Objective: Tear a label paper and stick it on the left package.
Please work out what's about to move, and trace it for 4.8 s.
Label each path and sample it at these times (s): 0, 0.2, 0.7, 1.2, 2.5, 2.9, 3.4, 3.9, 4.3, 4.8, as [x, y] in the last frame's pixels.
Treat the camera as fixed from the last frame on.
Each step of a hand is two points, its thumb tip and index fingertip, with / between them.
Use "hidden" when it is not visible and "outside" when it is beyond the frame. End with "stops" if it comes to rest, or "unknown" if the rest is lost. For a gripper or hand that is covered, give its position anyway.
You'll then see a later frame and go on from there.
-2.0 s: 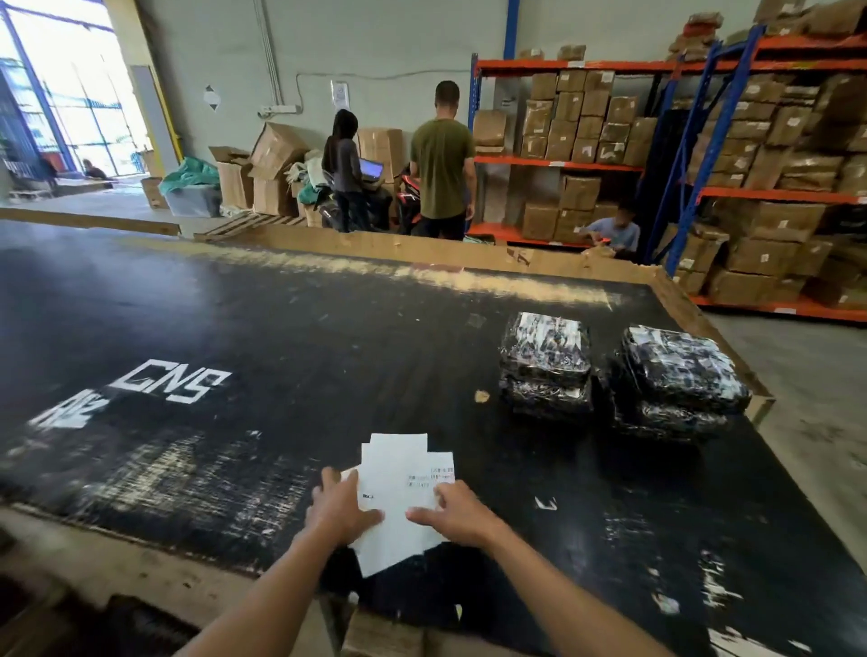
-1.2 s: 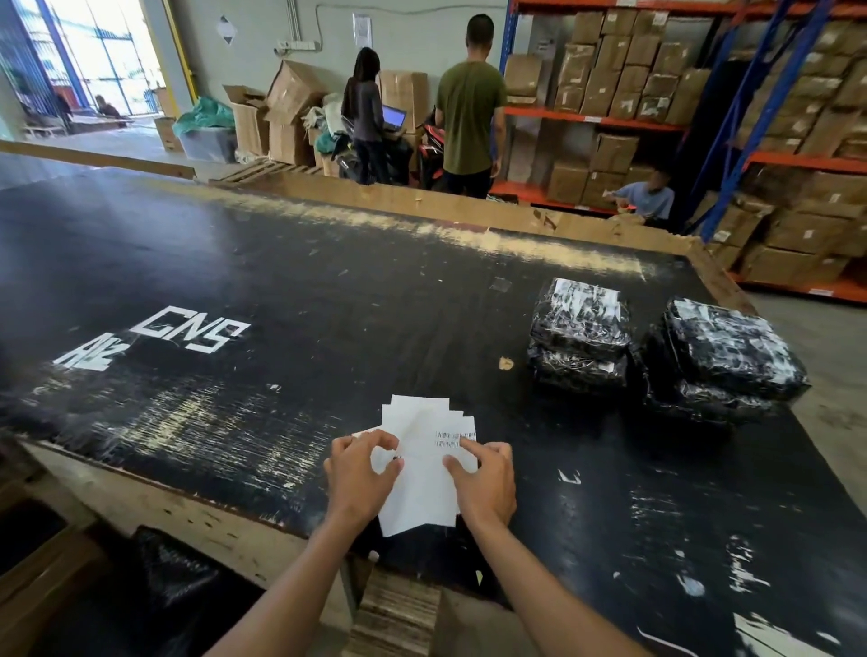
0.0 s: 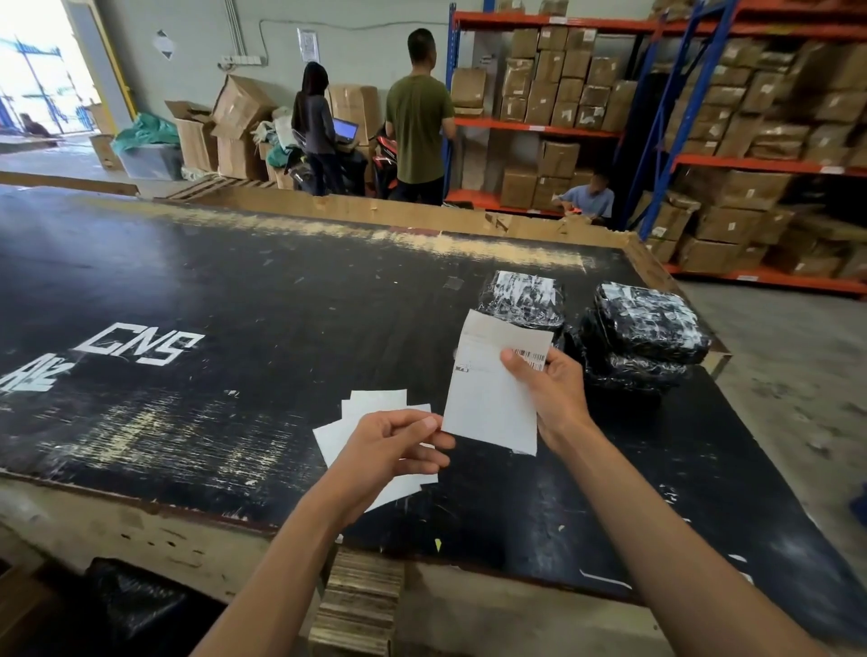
white barcode label with one bold text line: [496, 382] [499, 387] [497, 401] [468, 438] [525, 381] [545, 371] [524, 366] [498, 360] [500, 357] [507, 328]
white label backing paper, folded: hidden hidden hidden hidden [458, 393] [439, 374] [404, 361] [392, 363] stops
left hand: [432, 418]/[446, 422] [439, 421]/[450, 427] [451, 423]/[462, 437] [446, 400]/[458, 409] [426, 371]/[433, 382] [396, 361]/[395, 356] [381, 362]/[376, 350] [414, 326]/[412, 331] [480, 343]/[485, 350] [480, 317]/[488, 322]
right hand: [499, 357]/[504, 346] [502, 360]/[506, 348] [497, 375]/[502, 364] [486, 367]/[482, 351] [564, 380]/[560, 386] [592, 370]/[593, 377] [572, 354]/[573, 361] [544, 352]/[545, 356] [520, 364]/[520, 370] [514, 356]/[522, 347]

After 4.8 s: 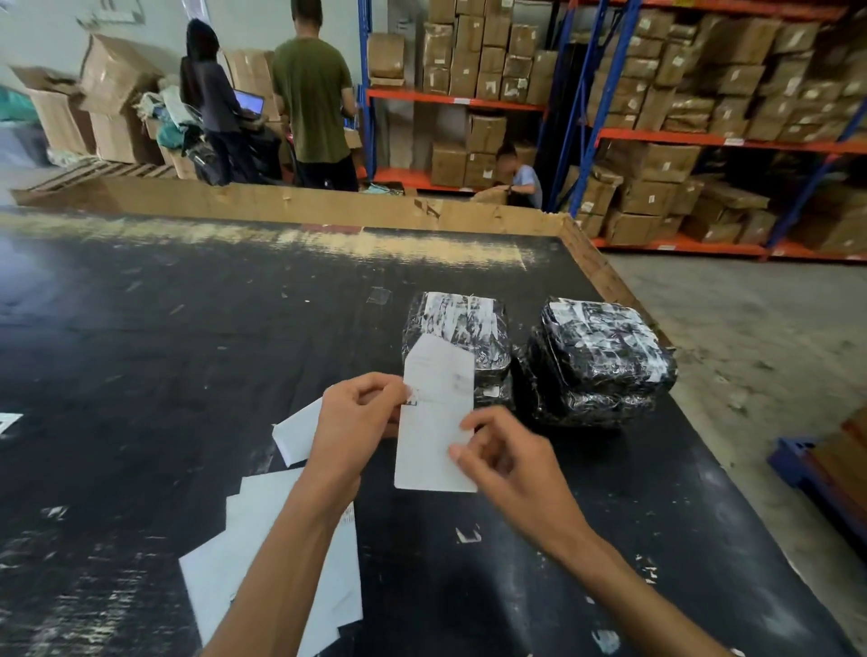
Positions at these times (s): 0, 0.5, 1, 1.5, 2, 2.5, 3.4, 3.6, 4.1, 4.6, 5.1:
white barcode label with one bold text line: [436, 416] [471, 353] [472, 306] [458, 307] [456, 322] [456, 327] stops
left hand: [401, 386]/[413, 391] [432, 341]/[435, 345] [407, 309]/[408, 298] [410, 300]/[415, 286] [433, 315]/[437, 291] [436, 319]/[439, 294] [444, 324]/[441, 288] [441, 316]/[439, 291] [447, 320]/[442, 291] [451, 313]/[438, 293] [421, 306]/[435, 293]
right hand: [451, 448]/[461, 430] [496, 341]/[502, 342] [498, 296]/[505, 298] [480, 300]/[486, 306] [475, 318]/[484, 317] [477, 323]/[498, 306] [486, 311]/[488, 322] [461, 316]/[479, 316] [460, 361]/[478, 302] [464, 327]/[481, 296] [492, 307]/[475, 305]

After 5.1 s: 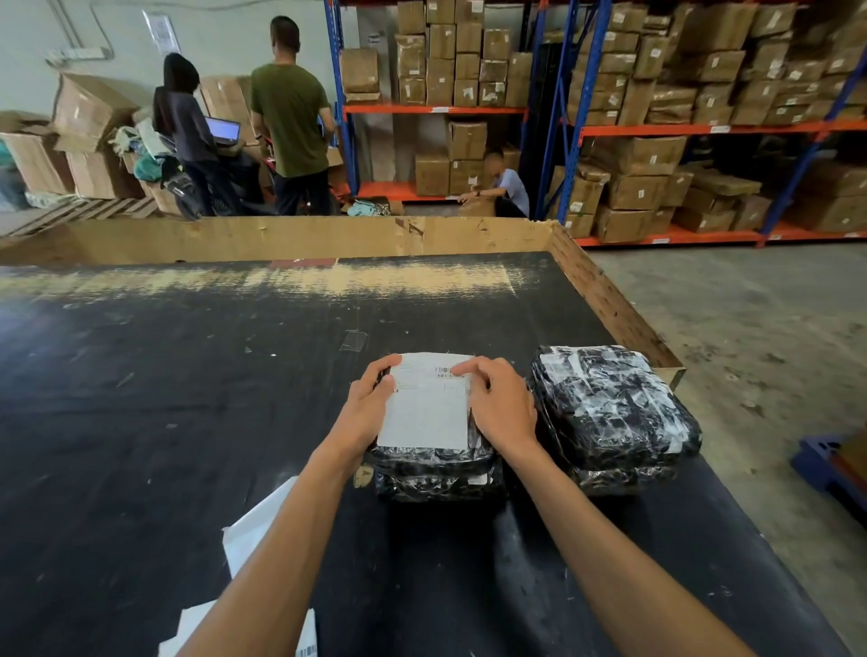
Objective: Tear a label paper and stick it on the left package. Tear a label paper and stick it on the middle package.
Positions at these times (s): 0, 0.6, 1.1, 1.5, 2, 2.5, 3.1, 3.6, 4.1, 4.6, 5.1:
white barcode label with one bold text line: [427, 401] [432, 401] [473, 474] [474, 649] outside stops
white barcode label with three bold text lines: hidden hidden hidden outside outside outside outside [268, 584] [279, 562] [272, 605] outside
black plastic-wrapped package: [432, 413] [437, 411] [474, 479] [476, 650] outside stops
left hand: [387, 373]/[403, 355] [384, 399]/[397, 393] [417, 488]/[405, 455] outside/[410, 636] [382, 648]/[362, 612] outside outside outside outside outside outside
right hand: [471, 368]/[451, 367] [462, 396]/[474, 396] [519, 449]/[521, 435] [514, 605]/[521, 605] [465, 616]/[463, 564] outside outside [298, 609]/[296, 606] [311, 590]/[307, 577] [304, 607]/[318, 575] outside

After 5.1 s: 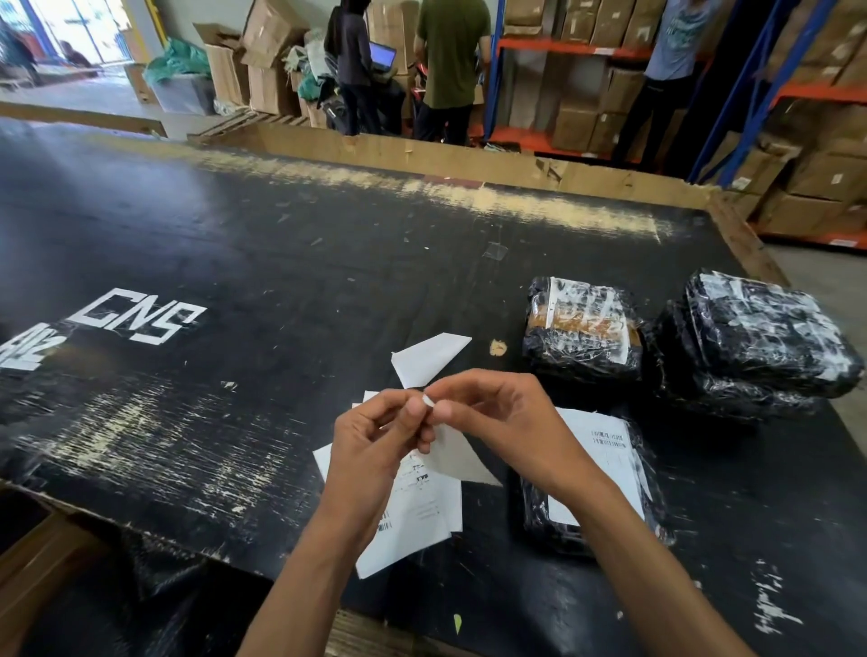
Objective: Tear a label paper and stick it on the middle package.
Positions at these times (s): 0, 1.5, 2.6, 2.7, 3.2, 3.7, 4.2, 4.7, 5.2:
white barcode label with three bold text lines: [458, 454] [503, 398] [561, 377] [567, 374] [548, 356] [603, 346] [611, 313] [588, 307] [582, 315]
white label backing paper, curled: hidden [427, 387] [423, 345] stops
left hand: [428, 395]/[439, 407] [395, 385]/[397, 387] [449, 331]/[444, 324] [479, 320]/[479, 333] [529, 348]/[536, 354] [564, 327]/[576, 332] [543, 290]/[543, 278] [572, 295]/[567, 266] [569, 324]/[561, 291]
right hand: [432, 406]/[425, 394] [554, 386]/[542, 390] [618, 346]/[611, 362] [612, 343]/[606, 358] [579, 397]/[575, 391] [646, 337]/[644, 332] [650, 306]/[641, 310] [620, 305]/[613, 311] [619, 307]/[622, 316]

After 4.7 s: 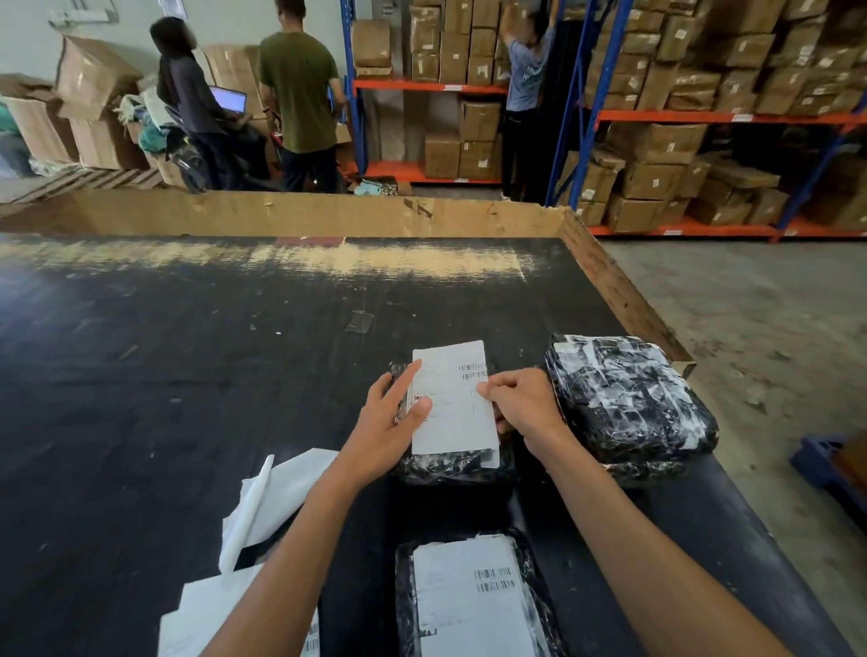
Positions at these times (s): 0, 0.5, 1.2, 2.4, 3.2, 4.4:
left hand: [426, 397]/[418, 358] [433, 426]/[421, 382] [429, 423]/[419, 382] [412, 383]/[420, 362] [409, 367]/[427, 361] [440, 438]/[396, 375]
right hand: [484, 390]/[478, 400] [484, 391]/[488, 402] [450, 437]/[473, 377] [463, 389]/[471, 365] [473, 373]/[480, 360] [476, 438]/[481, 384]

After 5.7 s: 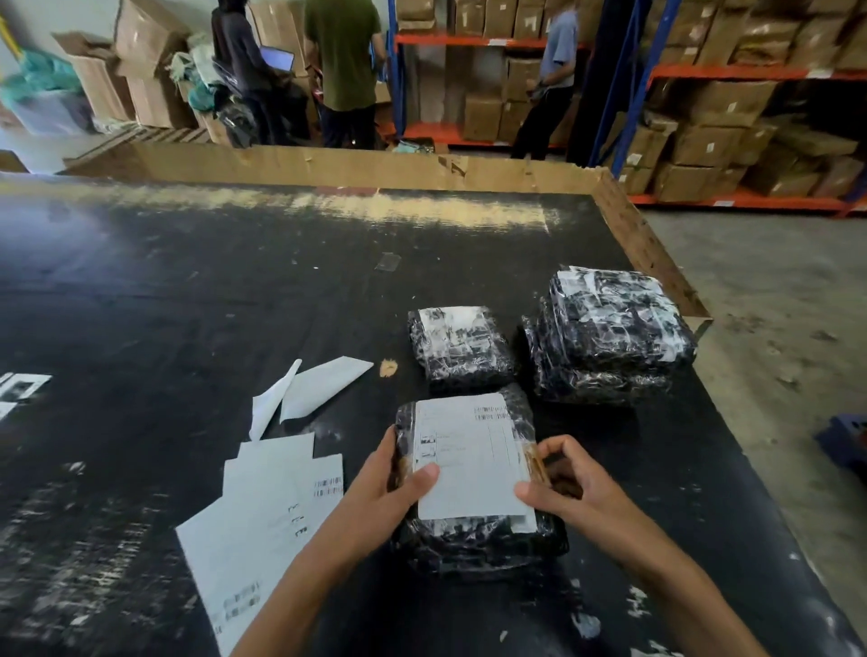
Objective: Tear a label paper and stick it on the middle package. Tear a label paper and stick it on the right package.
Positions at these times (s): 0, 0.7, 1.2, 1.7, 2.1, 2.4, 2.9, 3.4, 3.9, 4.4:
white barcode label with three bold text lines: [467, 455] [457, 490] stops
white barcode label sheet: [251, 562] [251, 562] [251, 562] [242, 577] [231, 489] [244, 494] [260, 541] [294, 570] [333, 555] [252, 514]
black wrapped package with orange tape: [474, 470] [454, 512] stops
left hand: [439, 463]/[430, 418] [323, 464]/[320, 444] [237, 526]/[207, 490] [200, 519]/[197, 506] [120, 485]/[176, 475] [162, 483]/[217, 469] [211, 472]/[244, 465] [213, 486]/[258, 490] [257, 483]/[275, 497] [233, 462]/[265, 460]
right hand: [514, 488]/[525, 467] [372, 457]/[375, 408] [271, 559]/[300, 506] [298, 519]/[297, 492] [279, 429]/[276, 421] [287, 420]/[280, 415] [296, 461]/[304, 462] [291, 461]/[288, 469] [303, 465]/[304, 470] [283, 425]/[287, 413]

